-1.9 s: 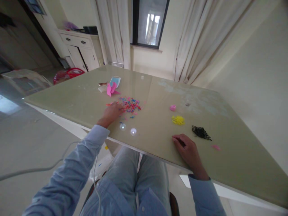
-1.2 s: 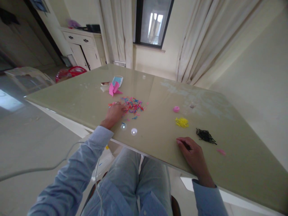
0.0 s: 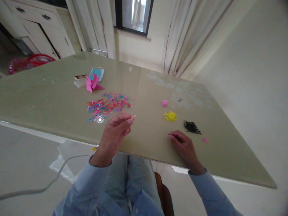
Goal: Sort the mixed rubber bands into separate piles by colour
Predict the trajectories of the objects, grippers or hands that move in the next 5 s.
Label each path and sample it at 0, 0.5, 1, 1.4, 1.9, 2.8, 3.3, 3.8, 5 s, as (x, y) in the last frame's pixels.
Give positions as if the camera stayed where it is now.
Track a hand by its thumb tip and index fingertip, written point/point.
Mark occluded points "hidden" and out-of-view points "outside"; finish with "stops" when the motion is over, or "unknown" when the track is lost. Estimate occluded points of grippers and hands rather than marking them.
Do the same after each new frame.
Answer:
light pink rubber band: (134, 118) (157, 122) (169, 125) (172, 124) (175, 136) hidden hidden (207, 141) (205, 141)
left hand: (132, 121)/(130, 117) (157, 127)/(155, 124) (167, 129)/(165, 125) (170, 129)/(168, 126) (175, 131)/(172, 129) (206, 138)/(209, 137) (206, 142)/(204, 140) (206, 140)/(204, 141) (134, 136)/(136, 137)
right hand: (171, 135)/(169, 137) (169, 136)/(166, 137) (168, 137)/(166, 137) (167, 138)/(164, 139) (166, 138)/(163, 138) (165, 141)/(162, 133) (165, 142)/(163, 135) unknown

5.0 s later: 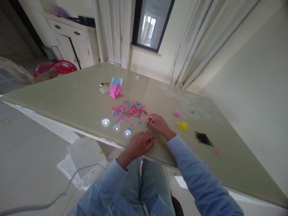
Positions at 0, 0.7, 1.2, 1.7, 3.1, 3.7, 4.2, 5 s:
pink rubber band: (149, 119) (154, 116) (171, 125) (199, 145) hidden (216, 156) stops
left hand: (154, 141)/(155, 142) (153, 139)/(153, 142) (153, 138)/(153, 140) (155, 139)/(153, 140) (154, 138)/(153, 140) (138, 123)/(139, 120) (139, 123)/(138, 125) (140, 123)/(139, 124)
right hand: (148, 122)/(147, 120) (154, 118)/(154, 121) (173, 129)/(171, 131) (199, 147)/(198, 149) (200, 145)/(198, 145) (187, 143)/(185, 142) (184, 144)/(182, 144) (184, 146)/(181, 144)

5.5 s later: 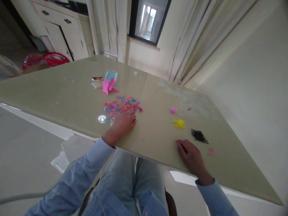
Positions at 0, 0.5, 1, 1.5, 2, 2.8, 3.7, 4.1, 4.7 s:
blue rubber band: (136, 121) (138, 118) (138, 117) (145, 115) (140, 113) hidden (183, 139) (183, 139) hidden
left hand: (134, 119)/(134, 121) (135, 117)/(135, 120) (135, 117)/(137, 117) (143, 119)/(142, 117) (139, 117)/(136, 113) (181, 138)/(183, 139) (159, 143)/(161, 144) (156, 142)/(156, 143) (155, 140)/(156, 140)
right hand: (179, 144)/(176, 142) (179, 144)/(175, 141) (178, 144)/(175, 141) (178, 143)/(175, 141) (179, 143)/(175, 141) (177, 156)/(174, 156) (178, 152)/(174, 151) (171, 144)/(167, 144) (138, 114)/(135, 114)

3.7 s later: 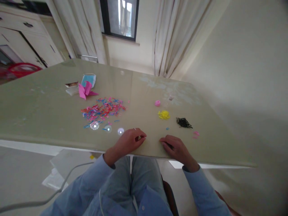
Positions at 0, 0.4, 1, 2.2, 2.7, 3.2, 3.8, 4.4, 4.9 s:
left hand: (144, 138)/(146, 138) (139, 138)/(140, 138) (137, 136)/(139, 136) (137, 132)/(139, 133) (136, 130)/(137, 132) stops
right hand: (163, 142)/(160, 142) (155, 136)/(152, 137) (120, 114)/(118, 114) (116, 114)/(117, 116) (117, 111)/(117, 114) (118, 112)/(119, 114) (116, 115)/(116, 118) (118, 114)/(117, 116) (116, 113)/(118, 116)

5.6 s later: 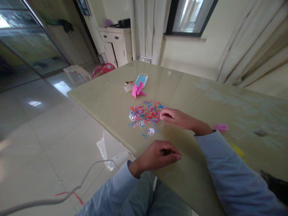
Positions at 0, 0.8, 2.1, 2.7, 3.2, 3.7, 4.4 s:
red rubber band: (161, 115) (157, 115) (179, 132) (263, 194) outside outside outside
left hand: (181, 157)/(181, 158) (183, 157)/(182, 158) (182, 156)/(179, 156) (180, 155)/(176, 153) (180, 157)/(174, 152) (178, 155)/(172, 149) (176, 154)/(173, 149)
right hand: (160, 118)/(163, 121) (159, 117)/(158, 115) (183, 136)/(179, 130) (273, 210)/(262, 194) outside outside outside

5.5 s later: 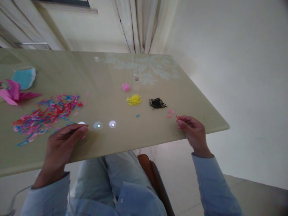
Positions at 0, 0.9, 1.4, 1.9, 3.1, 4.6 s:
red rubber band: (177, 118) (172, 118) (171, 119) (156, 116) (161, 126) (125, 125)
right hand: (178, 121)/(179, 118) (173, 122)/(175, 119) (173, 123)/(175, 119) (161, 119)/(162, 116) (161, 129)/(164, 125) (131, 129)/(130, 125)

